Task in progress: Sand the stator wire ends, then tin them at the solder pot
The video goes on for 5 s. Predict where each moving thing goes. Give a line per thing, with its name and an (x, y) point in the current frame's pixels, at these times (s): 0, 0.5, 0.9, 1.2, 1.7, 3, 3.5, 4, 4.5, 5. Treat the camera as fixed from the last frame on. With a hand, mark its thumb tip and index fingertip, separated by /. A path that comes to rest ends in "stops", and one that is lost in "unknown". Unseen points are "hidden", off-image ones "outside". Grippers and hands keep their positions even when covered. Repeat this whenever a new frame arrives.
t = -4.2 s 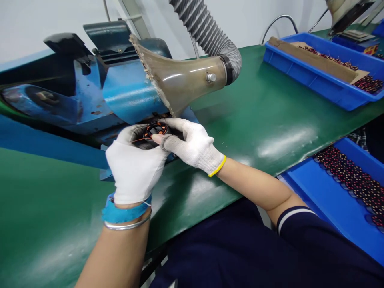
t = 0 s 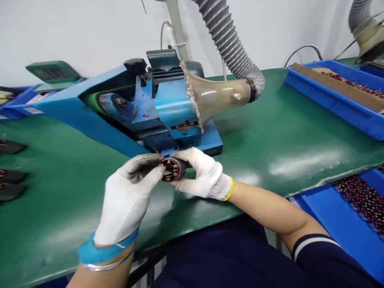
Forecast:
black stator with copper windings: (172, 169) (177, 164) (182, 138) (182, 139) (179, 154) (182, 139) (189, 135) (187, 153) (181, 137) (181, 134)
left hand: (164, 169)/(156, 161) (167, 159)/(156, 144) (186, 157)/(174, 136) (187, 153)/(175, 137) (185, 170)/(176, 138) (195, 143)/(182, 134) (199, 142)/(187, 131) (200, 154)/(180, 144) (191, 146)/(177, 133) (192, 143)/(178, 131)
right hand: (169, 185)/(167, 157) (159, 186)/(169, 160) (164, 148)/(177, 141) (167, 150)/(177, 137) (172, 171)/(172, 143) (170, 146)/(178, 136) (174, 140)/(183, 136) (196, 124)/(199, 132) (164, 147)/(177, 135) (169, 145)/(178, 134)

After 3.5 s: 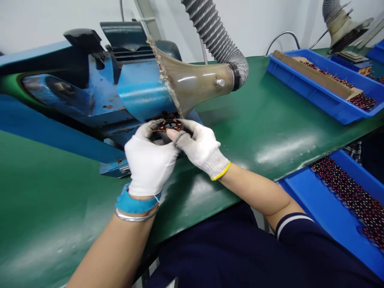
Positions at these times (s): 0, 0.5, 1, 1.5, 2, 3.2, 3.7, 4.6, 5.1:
black stator with copper windings: (170, 128) (171, 148) (161, 130) (160, 127) (170, 129) (154, 165) (5, 234) hidden hidden
black stator with copper windings: hidden hidden hidden hidden hidden hidden hidden (54, 158) (140, 168)
left hand: (182, 135)/(168, 124) (185, 148)/(161, 139) (174, 141)/(155, 126) (175, 137)/(157, 124) (181, 139)/(163, 126) (175, 165)/(144, 156) (45, 214)/(20, 230) (58, 141)/(45, 138) (149, 171)/(143, 171)
right hand: (151, 134)/(163, 129) (178, 115)/(182, 124) (138, 143)/(156, 129) (145, 140)/(157, 127) (152, 140)/(167, 125) (150, 187)/(152, 153) (153, 194)/(146, 173) (176, 176)/(171, 165) (144, 175)/(151, 158)

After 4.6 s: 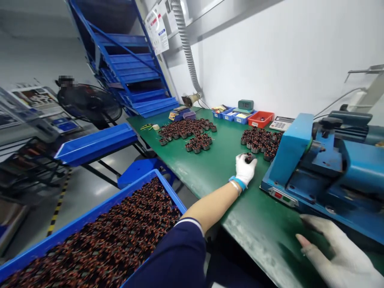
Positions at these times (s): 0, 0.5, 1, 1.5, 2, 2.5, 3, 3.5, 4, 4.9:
black stator with copper windings: (248, 158) (300, 208) (325, 214) (339, 200) (340, 203) (324, 214) (325, 207) (318, 205) (319, 211) (336, 198)
left hand: (258, 154)/(254, 150) (302, 216)/(303, 214) (319, 222)/(322, 216) (335, 209)/(325, 191) (337, 211)/(329, 193) (332, 234)/(323, 202) (335, 238)/(320, 191) (328, 223)/(313, 192) (335, 230)/(315, 196) (360, 217)/(331, 190)
right hand: (302, 237)/(302, 222) (306, 219)/(305, 206) (312, 219)/(323, 197) (329, 200)/(325, 193) (330, 201)/(330, 191) (321, 227)/(326, 198) (332, 220)/(330, 204) (331, 213)/(329, 214) (359, 209)/(351, 207) (338, 209)/(333, 187)

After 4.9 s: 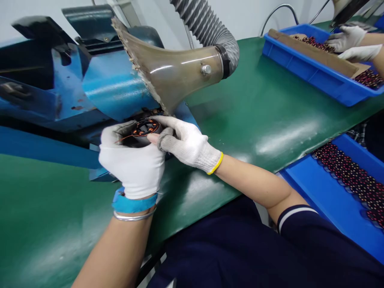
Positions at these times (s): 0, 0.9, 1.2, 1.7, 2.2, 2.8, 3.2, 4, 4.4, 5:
black stator with copper windings: (146, 129) (157, 151) (160, 150) (164, 152) (148, 133) (162, 131) (147, 141) outside stops
left hand: (166, 130)/(138, 124) (170, 153)/(139, 132) (168, 155)/(146, 135) (175, 150)/(148, 143) (163, 131)/(129, 135) (168, 129)/(141, 132) (163, 142)/(132, 142) outside (7, 236)/outside (90, 191)/(61, 194)
right hand: (149, 140)/(143, 118) (162, 157)/(137, 134) (171, 136)/(156, 124) (160, 113)/(164, 116) (123, 149)/(139, 124) (138, 146)/(149, 120) (129, 168)/(138, 130) (167, 170)/(167, 155) (163, 181)/(165, 172) (163, 178)/(164, 166)

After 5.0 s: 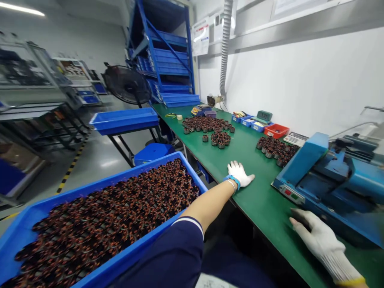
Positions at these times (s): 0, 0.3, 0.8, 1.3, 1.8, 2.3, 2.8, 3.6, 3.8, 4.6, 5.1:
black stator with copper windings: hidden hidden (256, 148) (253, 161) (277, 194) (284, 208) (282, 207) (336, 208) (338, 201) (335, 204) (325, 226)
left hand: (248, 174)/(242, 165) (253, 166)/(249, 159) (259, 150)/(256, 146) (257, 166)/(254, 161) (282, 204)/(277, 188) (287, 223)/(286, 205) (287, 226)/(284, 207) (342, 218)/(334, 203) (341, 210)/(334, 199) (345, 213)/(334, 198) (332, 238)/(319, 209)
right hand: (290, 217)/(289, 211) (287, 222)/(285, 213) (287, 220)/(284, 210) (287, 216)/(284, 206) (289, 206)/(287, 205) (288, 201)/(287, 205) (290, 204)/(291, 206) (319, 203)/(331, 201) (324, 195)/(332, 199) (324, 195)/(331, 196) (311, 231)/(327, 216)

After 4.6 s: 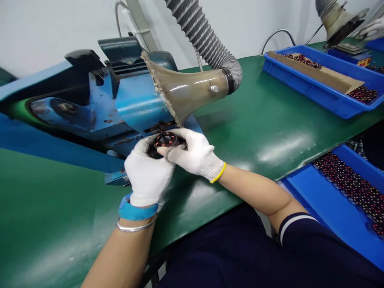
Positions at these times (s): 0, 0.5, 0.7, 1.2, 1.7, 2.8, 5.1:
black stator with copper windings: (166, 142) (173, 181) (171, 197) (166, 206) (171, 172) (154, 137) (156, 140)
left hand: (176, 143)/(164, 134) (185, 180)/(158, 170) (189, 198)/(162, 180) (186, 213)/(168, 186) (184, 176)/(168, 162) (175, 140)/(151, 132) (176, 142)/(144, 142)
right hand: (145, 151)/(160, 135) (164, 211)/(167, 167) (171, 225)/(170, 185) (197, 178)/(197, 169) (166, 150)/(177, 148) (151, 150)/(154, 132) (153, 158)/(156, 133)

